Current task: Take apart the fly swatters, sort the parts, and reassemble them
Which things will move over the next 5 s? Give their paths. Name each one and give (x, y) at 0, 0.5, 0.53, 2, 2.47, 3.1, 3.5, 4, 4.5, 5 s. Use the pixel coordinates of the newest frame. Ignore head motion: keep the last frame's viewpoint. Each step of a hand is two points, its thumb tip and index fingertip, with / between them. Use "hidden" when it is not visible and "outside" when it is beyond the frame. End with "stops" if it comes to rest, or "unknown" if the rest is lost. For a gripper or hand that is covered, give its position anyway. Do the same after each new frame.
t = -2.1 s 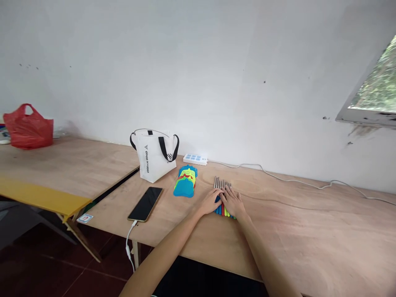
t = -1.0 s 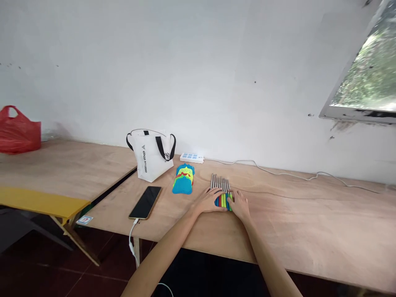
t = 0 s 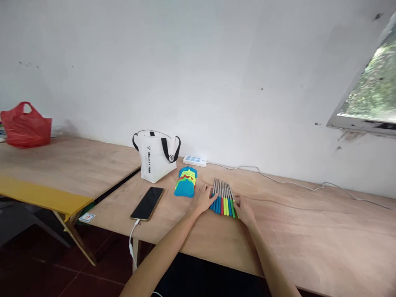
bunch of metal rods with blue grips: (216, 198) (217, 198) (217, 198) (218, 197) (217, 195) (216, 195) (217, 195) (219, 196) (216, 195) (205, 192)
yellow, green and blue handle grips: (233, 208) (233, 208) (234, 208) (233, 208) (234, 208) (234, 208) (230, 207) (231, 205) (230, 205) (216, 199)
bunch of three metal rods: (228, 191) (229, 190) (229, 191) (231, 190) (232, 189) (232, 189) (228, 190) (229, 189) (226, 188) (215, 184)
red and two yellow handle grips: (225, 206) (225, 206) (225, 206) (227, 207) (229, 207) (227, 206) (223, 207) (224, 206) (223, 207) (211, 204)
bunch of three metal rods: (223, 189) (223, 189) (223, 189) (224, 189) (226, 188) (224, 188) (223, 188) (224, 189) (221, 188) (210, 183)
left hand: (217, 194)/(214, 190) (219, 199)/(216, 193) (219, 199)/(217, 193) (228, 204)/(223, 206) (230, 199)/(227, 203) (228, 202)/(225, 204) (222, 199)/(223, 199) (220, 196)/(221, 195) (226, 203)/(227, 200) (212, 195)/(216, 194)
right hand: (236, 202)/(234, 197) (238, 200)/(234, 195) (238, 200)/(234, 195) (233, 201)/(229, 199) (235, 199)/(232, 197) (235, 200)/(231, 198) (227, 199)/(223, 197) (230, 203)/(226, 198) (227, 203)/(227, 197) (216, 197)/(215, 194)

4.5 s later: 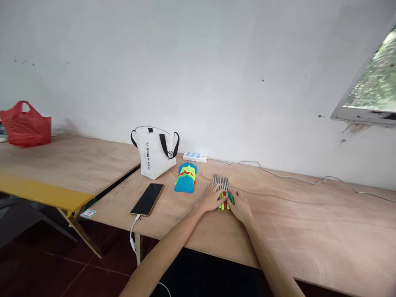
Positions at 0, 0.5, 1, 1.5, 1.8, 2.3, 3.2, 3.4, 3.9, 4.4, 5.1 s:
bunch of metal rods with blue grips: (215, 191) (203, 187) (199, 185) stops
yellow, green and blue handle grips: (230, 200) (217, 194) (216, 190) (227, 187) (214, 192) (219, 197) (221, 211) (214, 255) (238, 198) (239, 197) hidden
bunch of three metal rods: (226, 183) (216, 180) (213, 178) (221, 171) (202, 173) (213, 174) (216, 181) (192, 173) (217, 187) (222, 187) (222, 188)
red and two yellow handle grips: (223, 202) (211, 199) (209, 197) stops
bunch of three metal rods: (221, 183) (210, 178) stops
left hand: (227, 198)/(227, 195) (212, 190)/(216, 189) (212, 190)/(213, 191) (214, 190)/(214, 188) (211, 174)/(216, 174) (224, 174)/(227, 175) (221, 169)/(220, 182) (194, 155)/(194, 166) (223, 175)/(222, 178) (226, 184)/(223, 171) (214, 189)/(212, 186)
right hand: (227, 198)/(227, 192) (216, 193)/(215, 189) (216, 191)/(219, 188) (225, 188)/(227, 180) (212, 192)/(212, 183) (216, 194)/(213, 195) (219, 201)/(214, 210) (207, 237)/(203, 249) (234, 190)/(232, 200) (236, 193)/(235, 196) (235, 192)/(233, 189)

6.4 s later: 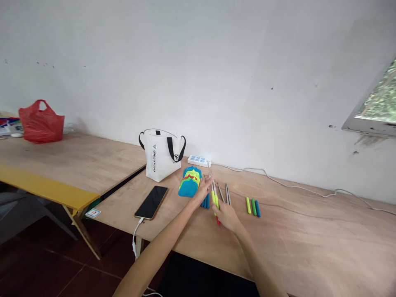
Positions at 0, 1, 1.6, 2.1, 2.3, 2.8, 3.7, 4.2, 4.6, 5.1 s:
red and two yellow handle grips: (216, 207) (223, 221) (226, 225) (228, 239) (224, 270) (267, 208) (277, 204) (268, 203) (269, 205) (262, 208)
bunch of three metal rods: (212, 181) (221, 191) (221, 193) (222, 196) (209, 185) (210, 199) (217, 196) (216, 198) (218, 200) (218, 196)
left hand: (213, 178)/(214, 179) (229, 188)/(233, 189) (228, 187)/(233, 199) unknown
right hand: (210, 206)/(210, 214) (219, 216)/(216, 222) (220, 215)/(215, 219) (224, 223)/(216, 230) (220, 251)/(212, 265) (262, 198)/(257, 205) (272, 205)/(274, 208) (267, 205)/(268, 198) (269, 207)/(269, 201) (268, 208)/(265, 204)

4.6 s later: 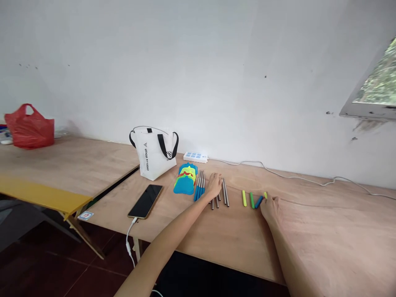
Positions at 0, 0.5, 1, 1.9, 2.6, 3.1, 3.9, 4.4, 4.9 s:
yellow, green and blue handle grips: (252, 200) (252, 200) (242, 198) (230, 196) stops
red and two yellow handle grips: (265, 197) (258, 200) (250, 198) (238, 198) stops
left hand: (220, 180)/(222, 175) (224, 211)/(223, 194) (227, 212)/(231, 196) (227, 208)/(227, 202) (226, 209)/(226, 200) (209, 187)/(209, 185) (210, 184)/(204, 180) (211, 189)/(207, 177) unknown
right hand: (266, 198)/(266, 193) (265, 199)/(262, 196) (255, 198)/(249, 194) (241, 198)/(236, 193) (245, 199)/(239, 192) (244, 198)/(236, 192) (243, 199)/(236, 194) (243, 199)/(236, 193) (234, 200)/(231, 195)

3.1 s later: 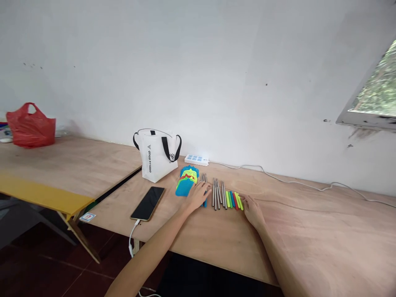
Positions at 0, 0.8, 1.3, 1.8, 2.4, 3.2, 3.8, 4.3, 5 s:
bunch of metal rods with blue grips: (203, 190) (206, 192) (206, 192) (204, 186) (202, 177) (203, 177) (203, 176) (204, 177) (207, 187)
left hand: (211, 190)/(211, 188) (212, 187)/(206, 183) (212, 192)/(209, 180) unknown
right hand: (245, 201)/(238, 196) (244, 202)/(238, 197) (244, 202)/(237, 197) (236, 203)/(233, 198) (229, 209)/(225, 192) (234, 206)/(230, 190) (235, 210)/(230, 191) (214, 180)/(214, 166) (204, 180)/(205, 177)

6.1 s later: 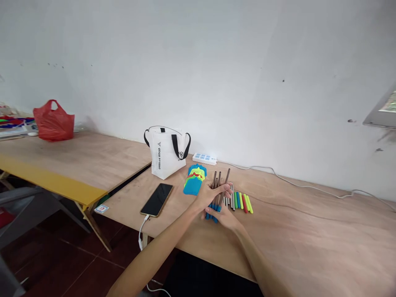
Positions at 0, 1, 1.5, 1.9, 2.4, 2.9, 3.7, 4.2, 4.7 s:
bunch of metal rods with blue grips: (216, 198) (216, 209) (224, 222) (229, 224) (229, 203) (227, 209) (233, 219) (234, 217) (244, 214)
left hand: (230, 186)/(232, 187) (221, 182)/(219, 192) (231, 187)/(228, 199) (240, 191)/(236, 202) (241, 185)/(245, 192) (233, 189)/(234, 200) (244, 196)/(238, 205) unknown
right hand: (206, 209)/(205, 203) (214, 215)/(207, 224) (222, 223)/(212, 234) (224, 228)/(216, 233) (226, 218)/(222, 217) (223, 220)/(215, 222) (229, 228)/(223, 233) (232, 225)/(221, 231) (245, 221)/(234, 228)

